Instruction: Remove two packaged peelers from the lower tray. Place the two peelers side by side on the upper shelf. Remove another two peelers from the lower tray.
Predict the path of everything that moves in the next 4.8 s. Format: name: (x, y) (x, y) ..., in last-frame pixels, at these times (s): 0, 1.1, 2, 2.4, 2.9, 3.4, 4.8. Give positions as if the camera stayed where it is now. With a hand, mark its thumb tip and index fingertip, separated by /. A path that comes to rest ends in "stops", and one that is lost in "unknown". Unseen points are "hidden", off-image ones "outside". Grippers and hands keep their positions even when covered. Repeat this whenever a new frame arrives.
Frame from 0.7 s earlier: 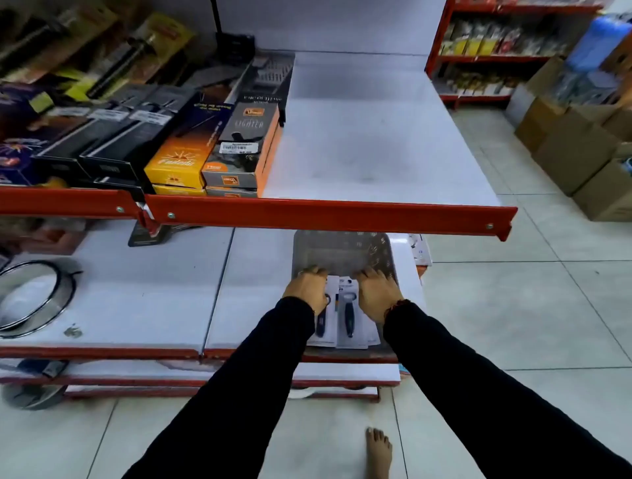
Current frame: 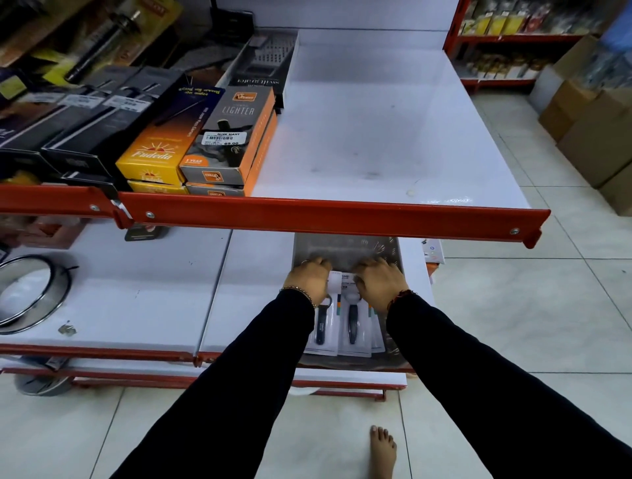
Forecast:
packaged peeler with flat black handle: (322, 318) (317, 278) (302, 143) (313, 168) (314, 176) (311, 169) (311, 169)
packaged peeler with rounded black handle: (354, 317) (416, 260) (374, 143) (365, 167) (364, 173) (373, 175) (373, 175)
left hand: (322, 288)/(325, 269) (282, 183)/(303, 144) (285, 70)/(287, 72) (302, 115)/(312, 113) (310, 146)/(319, 122) (343, 232)/(351, 210) (322, 289)/(328, 266)
right hand: (358, 277)/(354, 270) (460, 178)/(434, 145) (388, 82)/(371, 69) (372, 116)/(361, 112) (374, 125)/(371, 115) (397, 238)/(386, 232) (369, 274)/(363, 266)

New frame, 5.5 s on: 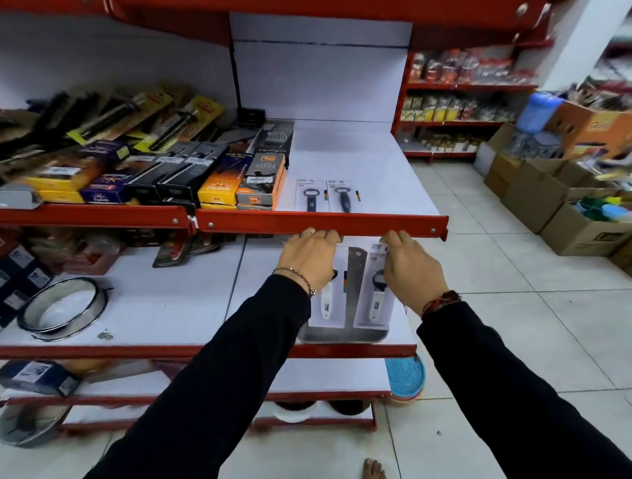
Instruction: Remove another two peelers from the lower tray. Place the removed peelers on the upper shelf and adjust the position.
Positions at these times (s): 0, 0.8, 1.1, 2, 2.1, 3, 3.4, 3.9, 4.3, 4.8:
packaged peeler with white handle: (328, 291) (377, 164) (376, 181) (374, 202) (374, 202) hidden hidden hidden (373, 200) (370, 201)
packaged peeler with white handle: (377, 291) (426, 155) (418, 177) (375, 210) (375, 210) (375, 210) (375, 210) (375, 210) (408, 199) (407, 199)
left hand: (331, 262)/(333, 238) (377, 137)/(377, 110) (369, 154)/(370, 144) (366, 171)/(371, 166) (354, 165)/(357, 159) (316, 210)/(307, 188) (315, 211)/(305, 187) (320, 205)/(311, 180) (386, 200)/(374, 178) (386, 209)/(377, 187)
right hand: (393, 257)/(386, 243) (436, 119)/(429, 115) (422, 147)/(413, 148) (403, 172)/(396, 171) (391, 164)/(386, 163) (342, 209)/(337, 188) (347, 211)/(339, 190) (352, 204)/(345, 181) (406, 201)/(400, 179) (411, 207)/(403, 188)

